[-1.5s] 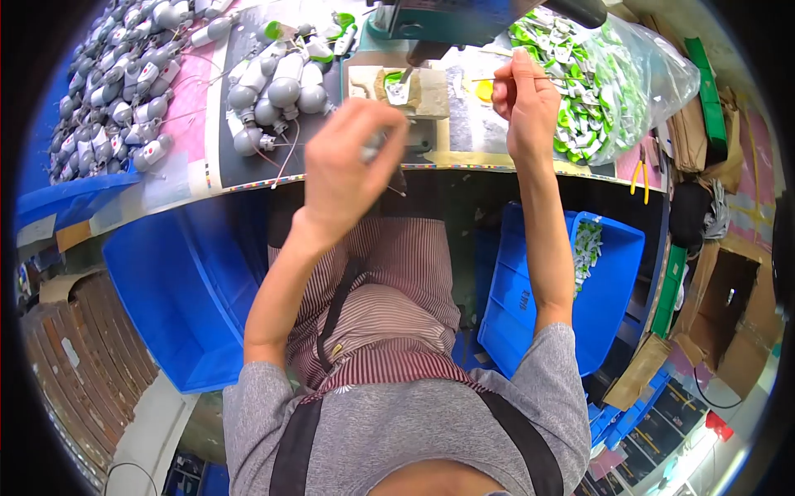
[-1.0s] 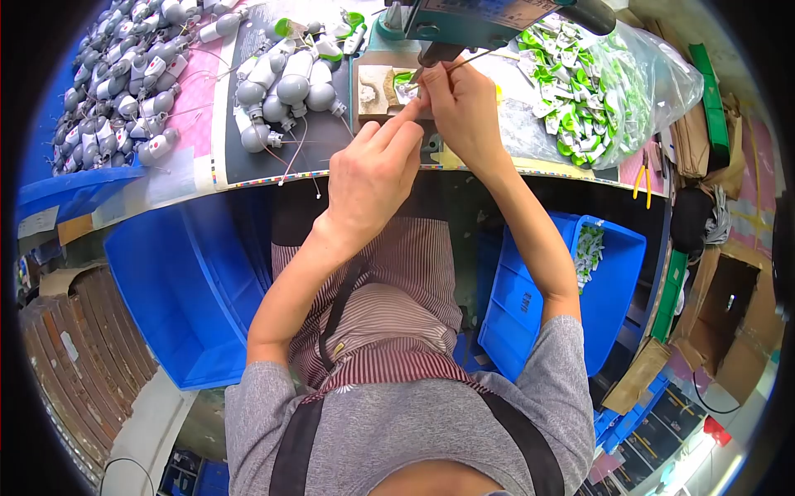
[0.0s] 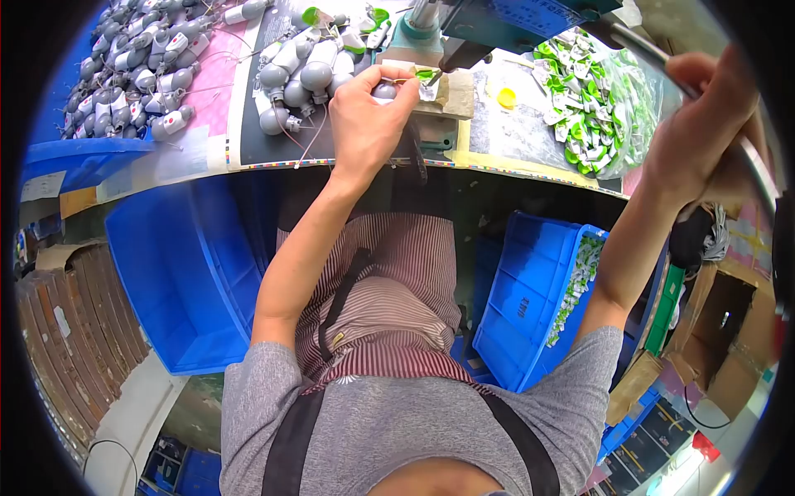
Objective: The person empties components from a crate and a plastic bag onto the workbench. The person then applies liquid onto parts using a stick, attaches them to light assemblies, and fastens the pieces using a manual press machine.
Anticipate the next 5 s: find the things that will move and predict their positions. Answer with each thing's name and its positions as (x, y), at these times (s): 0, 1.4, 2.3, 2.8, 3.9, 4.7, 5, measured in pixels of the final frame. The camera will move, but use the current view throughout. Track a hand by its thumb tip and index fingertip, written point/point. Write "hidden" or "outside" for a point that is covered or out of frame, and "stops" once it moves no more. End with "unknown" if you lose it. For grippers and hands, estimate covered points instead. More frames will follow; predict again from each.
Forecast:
thin wooden stick: hidden (527, 67) (543, 80) (553, 89) (485, 67) hidden hidden
metal press lever with red knob: (702, 99) hidden hidden hidden hidden (682, 26) (722, 131)
gray light assembly with wire: (385, 93) (273, 49) hidden hidden hidden hidden hidden
gray light assembly with wire: hidden hidden (255, 105) (364, 108) hidden (392, 93) (393, 92)
green and white plastic part: (427, 83) (280, 17) hidden hidden hidden hidden hidden
left hand: (414, 83)/(410, 85) (291, 22)/(272, 7) (238, 70)/(267, 51) (405, 93)/(400, 93) (430, 142)/(430, 136) (423, 80)/(414, 75) (420, 83)/(410, 78)

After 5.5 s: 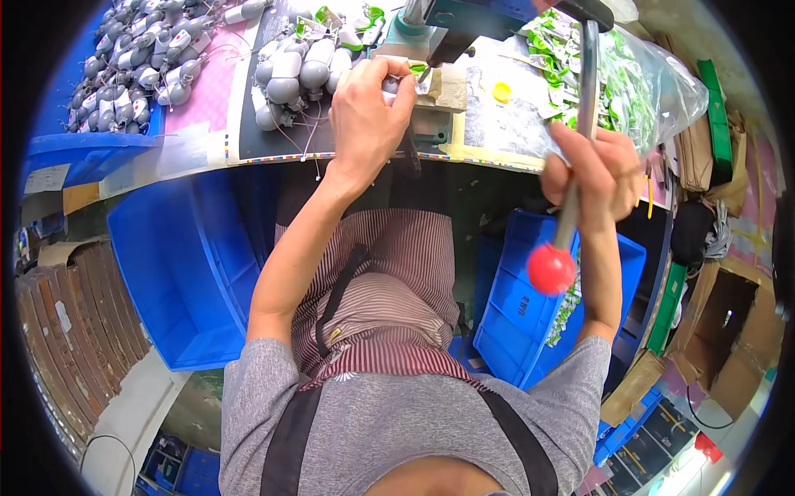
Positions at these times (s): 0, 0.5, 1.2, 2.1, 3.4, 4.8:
thin wooden stick: hidden hidden hidden (556, 85) (470, 59) hidden
metal press lever with red knob: (579, 167) hidden hidden hidden hidden (612, 165)
gray light assembly with wire: hidden hidden outside (362, 100) (381, 99) (401, 90)
green and white plastic part: (421, 76) (432, 94) hidden hidden hidden hidden
green and white plastic part: hidden hidden (507, 67) (421, 77) stops
left hand: (411, 76)/(400, 73) (420, 92)/(413, 83) outside (381, 74)/(387, 56) (406, 81)/(399, 74) (409, 81)/(404, 75)
right hand: (527, 141)/(554, 123) outside (516, 64)/(519, 64) (538, 69)/(522, 66) (437, 52)/(439, 70) (591, 91)/(588, 67)

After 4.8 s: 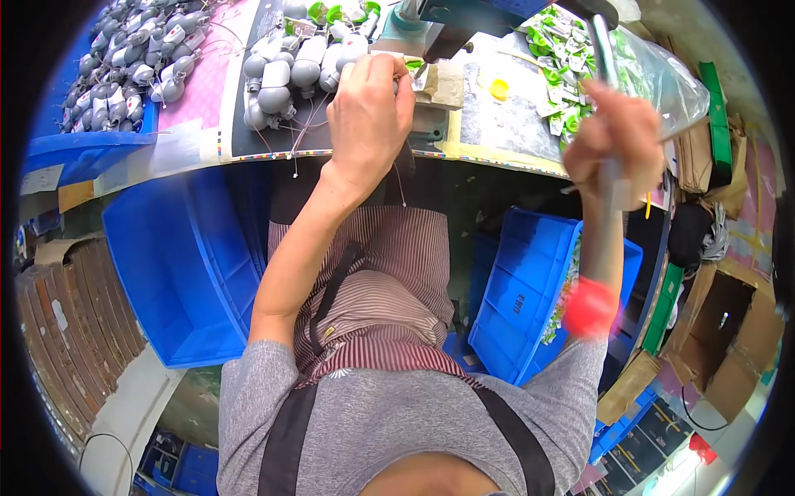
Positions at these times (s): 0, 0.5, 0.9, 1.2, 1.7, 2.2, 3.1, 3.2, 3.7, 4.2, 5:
thin wooden stick: hidden hidden (525, 58) (528, 56) (532, 56) (496, 107) (539, 104) (543, 103) (543, 79) (473, 61) hidden
metal press lever with red knob: (611, 167) (595, 58) (577, 7) outside hidden hidden hidden hidden hidden hidden hidden
gray light assembly with wire: hidden hidden hidden hidden hidden (342, 61) (345, 97) (339, 90) (349, 99) (362, 93) (382, 85)
green and white plastic part: (416, 72) (426, 88) hidden hidden hidden hidden hidden hidden hidden hidden hidden
green and white plastic part: hidden hidden hidden hidden hidden (461, 78) (415, 73) stops
left hand: (404, 78)/(398, 72) (414, 91)/(404, 85) outside outside outside (358, 61)/(351, 12) (368, 71)/(363, 69) (368, 66)/(362, 67) (389, 89)/(382, 87) (421, 128)/(421, 122) (403, 73)/(391, 72)
right hand: (593, 91)/(590, 66) outside/(528, 10) (539, 69)/(539, 63) (545, 62)/(545, 54) (538, 34)/(541, 25) (451, 93)/(457, 64) (492, 71)/(477, 68) (522, 65)/(508, 65) (524, 65)/(517, 80) (457, 44)/(446, 66) unknown

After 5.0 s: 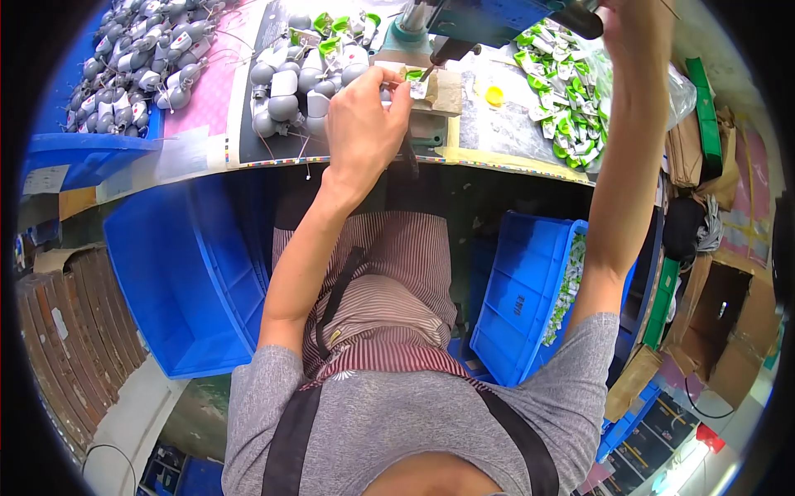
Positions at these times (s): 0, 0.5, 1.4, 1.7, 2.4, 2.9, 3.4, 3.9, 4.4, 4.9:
thin wooden stick: (665, 6) (671, 72) hidden hidden hidden hidden (550, 92) (516, 77) (467, 67) hidden
gray light assembly with wire: (385, 94) (394, 91) (394, 93) (313, 59) (304, 48) stops
gray light assembly with wire: hidden hidden hidden hidden (189, 64) (227, 60) (359, 121) (359, 108) (379, 100) (390, 92)
green and white plastic part: hidden hidden hidden hidden (500, 59) (418, 82) stops
left hand: (407, 82)/(395, 81) (410, 82)/(400, 81) (416, 85)/(405, 82) (339, 35)/(329, 42) (199, 68)/(186, 55) (192, 59)/(215, 43) (377, 86)/(384, 80) (389, 95)/(385, 91) (405, 88)/(396, 84) (409, 84)/(398, 78)

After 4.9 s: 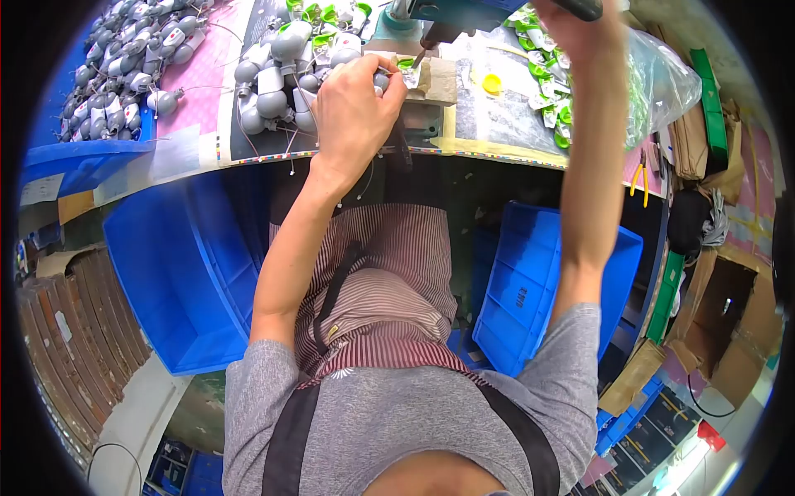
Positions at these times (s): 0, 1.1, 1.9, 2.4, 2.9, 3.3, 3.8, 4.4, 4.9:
thin wooden stick: hidden hidden (510, 49) (505, 47) (512, 48) (490, 65) (445, 101) (540, 80) (523, 70)
gray light assembly with wire: (163, 103) (163, 103) (163, 103) (157, 103) (148, 102) (204, 76) (358, 83) (348, 101) (355, 96)
green and white plastic part: (407, 71) (407, 71) (273, 4) hidden hidden hidden hidden hidden hidden
green and white plastic part: hidden hidden hidden hidden hidden (490, 47) (402, 69) (408, 71) (408, 71)
left hand: (399, 73)/(388, 68) (399, 70)/(390, 66) (287, 7)/outside (169, 98)/(177, 80) (127, 129)/(135, 94) (157, 103)/(158, 63) (364, 59)/(367, 37) (382, 74)/(379, 75) (386, 79)/(379, 78)
right hand: outside (649, 51)/(617, 27) (525, 46)/(520, 35) (519, 28)/(521, 19) (521, 24)/(527, 12) (496, 39)/(497, 33) (406, 87)/(414, 80) (520, 63)/(511, 75) (519, 52)/(505, 67)

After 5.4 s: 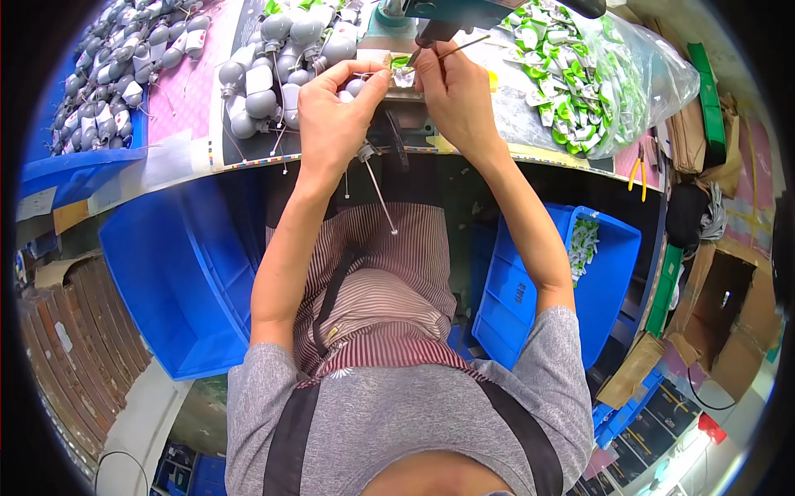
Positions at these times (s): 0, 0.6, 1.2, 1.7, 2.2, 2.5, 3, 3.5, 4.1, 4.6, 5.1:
thin wooden stick: (453, 51) (539, 49) (689, 89) (574, 52) (522, 46) (503, 46) hidden hidden (531, 73) (467, 54) (481, 45)
metal press lever with red knob: hidden hidden (636, 158) (687, 131) hidden hidden hidden hidden hidden hidden hidden
gray light assembly with wire: (353, 97) (359, 91) (372, 83) (370, 82) (376, 91) (268, 35) hidden hidden hidden hidden hidden
gray light assembly with wire: hidden hidden hidden hidden hidden hidden hidden (196, 45) (353, 98) (345, 96) (353, 93)
green and white plastic part: hidden hidden hidden hidden hidden hidden (509, 52) (403, 70) stops
left hand: (388, 75)/(383, 73) (391, 76)/(389, 77) (393, 73)/(382, 71) (390, 69)/(378, 62) (400, 83)/(391, 74) (286, 15)/(267, 15) (194, 47)/(176, 43) (215, 50)/(215, 15) (370, 75)/(363, 54) (376, 75)/(372, 77) (389, 70)/(388, 70)
right hand: (420, 48)/(421, 63) outside (590, 33)/(604, 48) (652, 61)/(617, 33) (510, 26)/(515, 31) (529, 68)/(521, 52) (518, 51)/(510, 41) (450, 73)/(442, 63) (511, 58)/(505, 75) (440, 40)/(429, 64) (473, 25)/(443, 50)

